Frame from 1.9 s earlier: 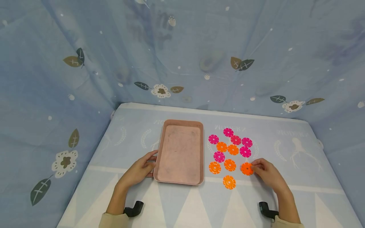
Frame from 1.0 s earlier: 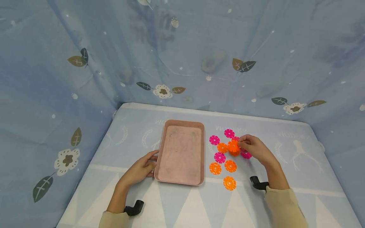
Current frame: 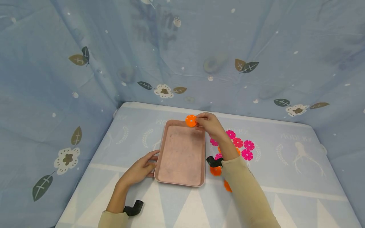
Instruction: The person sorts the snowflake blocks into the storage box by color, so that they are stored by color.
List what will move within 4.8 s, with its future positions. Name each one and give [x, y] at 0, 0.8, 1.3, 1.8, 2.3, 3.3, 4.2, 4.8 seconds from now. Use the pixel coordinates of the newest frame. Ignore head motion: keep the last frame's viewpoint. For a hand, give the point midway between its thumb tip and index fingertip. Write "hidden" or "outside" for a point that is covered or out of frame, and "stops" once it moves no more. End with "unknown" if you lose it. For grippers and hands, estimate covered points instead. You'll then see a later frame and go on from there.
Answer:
orange snowflake block: [192, 120] [174, 129] stops
right hand: [194, 119] [177, 128] [176, 129] [181, 124] [198, 129] [228, 152] [232, 163] [229, 167]

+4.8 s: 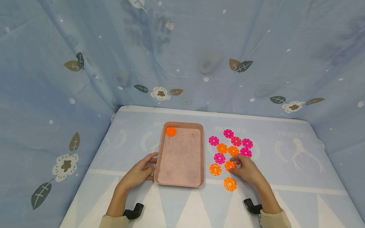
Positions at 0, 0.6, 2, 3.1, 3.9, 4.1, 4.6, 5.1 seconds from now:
orange snowflake block: [230, 167] [231, 167] [223, 154] [189, 126] [182, 132] stops
right hand: [228, 166] [231, 165] [225, 151] [190, 124] [183, 129] [183, 129] [187, 126] [201, 129]

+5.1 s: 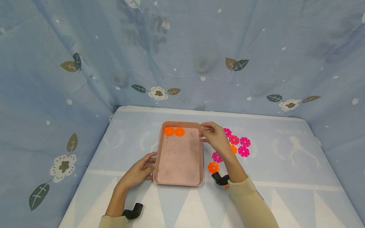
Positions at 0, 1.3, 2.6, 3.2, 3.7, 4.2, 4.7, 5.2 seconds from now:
orange snowflake block: [226, 185] [226, 185] [229, 182] [229, 181] [227, 174] [217, 155] [205, 136] [191, 127]
right hand: [199, 128] [227, 166] [229, 179] [229, 177] [229, 171] [219, 154] [208, 134] [193, 126]

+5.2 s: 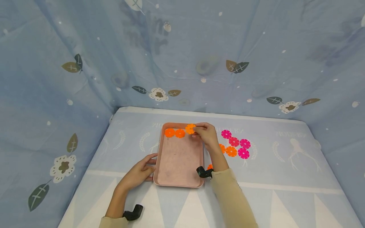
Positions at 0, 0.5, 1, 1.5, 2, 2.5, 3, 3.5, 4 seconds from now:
right hand: [193, 127] [192, 130] [194, 127] [205, 125] [218, 132] [229, 140] [236, 144] [234, 149] [232, 152]

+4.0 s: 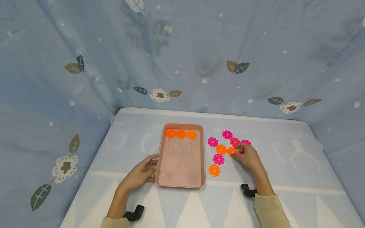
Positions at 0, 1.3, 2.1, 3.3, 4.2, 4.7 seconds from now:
orange snowflake block: [233, 151] [234, 152] [232, 149] [200, 131] [171, 141] [170, 143]
right hand: [233, 152] [236, 150] [235, 146] [202, 127] [173, 137] [171, 139]

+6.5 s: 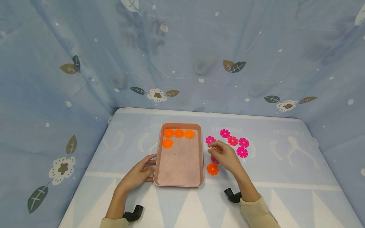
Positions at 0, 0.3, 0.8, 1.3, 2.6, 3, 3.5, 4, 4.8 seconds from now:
orange snowflake block: [213, 169] [213, 169] [213, 169] [212, 169] [214, 169] [214, 168] [215, 158] [206, 146] [182, 135]
right hand: [207, 149] [211, 155] [212, 166] [212, 169] [215, 166] [215, 165] [217, 154] [207, 143] [183, 132]

